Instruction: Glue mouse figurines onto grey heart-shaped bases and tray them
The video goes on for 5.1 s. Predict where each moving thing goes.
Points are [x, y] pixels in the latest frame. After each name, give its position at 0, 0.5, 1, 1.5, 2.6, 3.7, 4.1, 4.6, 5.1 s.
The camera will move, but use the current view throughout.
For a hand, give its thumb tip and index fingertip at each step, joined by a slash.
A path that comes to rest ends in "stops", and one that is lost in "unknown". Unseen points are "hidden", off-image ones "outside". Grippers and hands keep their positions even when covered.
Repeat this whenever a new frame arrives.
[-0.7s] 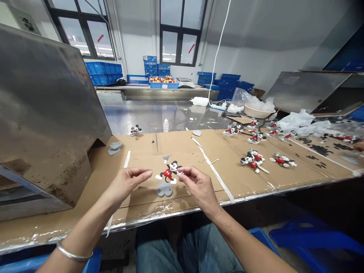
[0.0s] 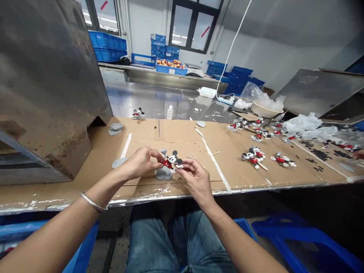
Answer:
mouse figurine with red shorts: [170, 162] [171, 166] [170, 168] [168, 166] [166, 168] [168, 170] stops
left hand: [164, 164]/[165, 165] [164, 165]/[167, 165] [162, 166]/[165, 167] [163, 169]/[164, 168] [163, 171]/[164, 170] [163, 170]/[164, 171] [163, 172]/[165, 174] stops
right hand: [177, 167]/[180, 161] [172, 172]/[176, 167] [171, 173]/[173, 168] [171, 172]/[173, 167] [172, 172]/[172, 166] [173, 173]/[172, 167] [172, 173]/[173, 167] [169, 173]/[174, 167] [169, 175]/[174, 168]

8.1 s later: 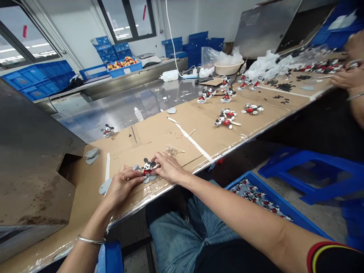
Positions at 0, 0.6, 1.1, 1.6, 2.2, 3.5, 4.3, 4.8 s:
left hand: [144, 177]/[145, 174] [145, 177]/[147, 179] [145, 176]/[145, 180] [146, 177]/[144, 180] [144, 174]/[145, 178] [145, 177]/[145, 182] stops

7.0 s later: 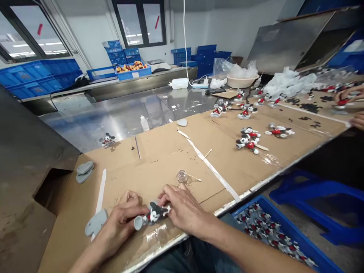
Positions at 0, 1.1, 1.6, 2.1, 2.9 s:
left hand: [146, 216]/[153, 218] [148, 215]/[157, 210] [149, 219]/[147, 228] [149, 220]/[149, 225] [146, 218]/[151, 215]
right hand: [174, 210]/[162, 204] [178, 210]/[162, 203] [164, 207]/[159, 202] [163, 207]/[158, 203] [167, 210]/[160, 201]

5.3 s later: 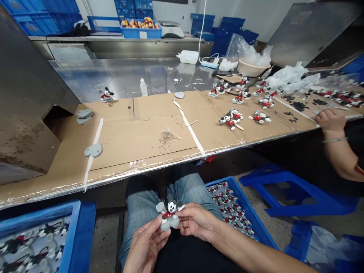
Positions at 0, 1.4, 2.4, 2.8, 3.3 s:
mouse figurine with red shorts: [170, 211] [169, 209] [169, 210] [171, 214] [175, 250]
right hand: [173, 215]/[175, 215] [174, 210]/[175, 211] [173, 215]/[173, 213] [173, 211]/[174, 211] [181, 243]/[174, 227]

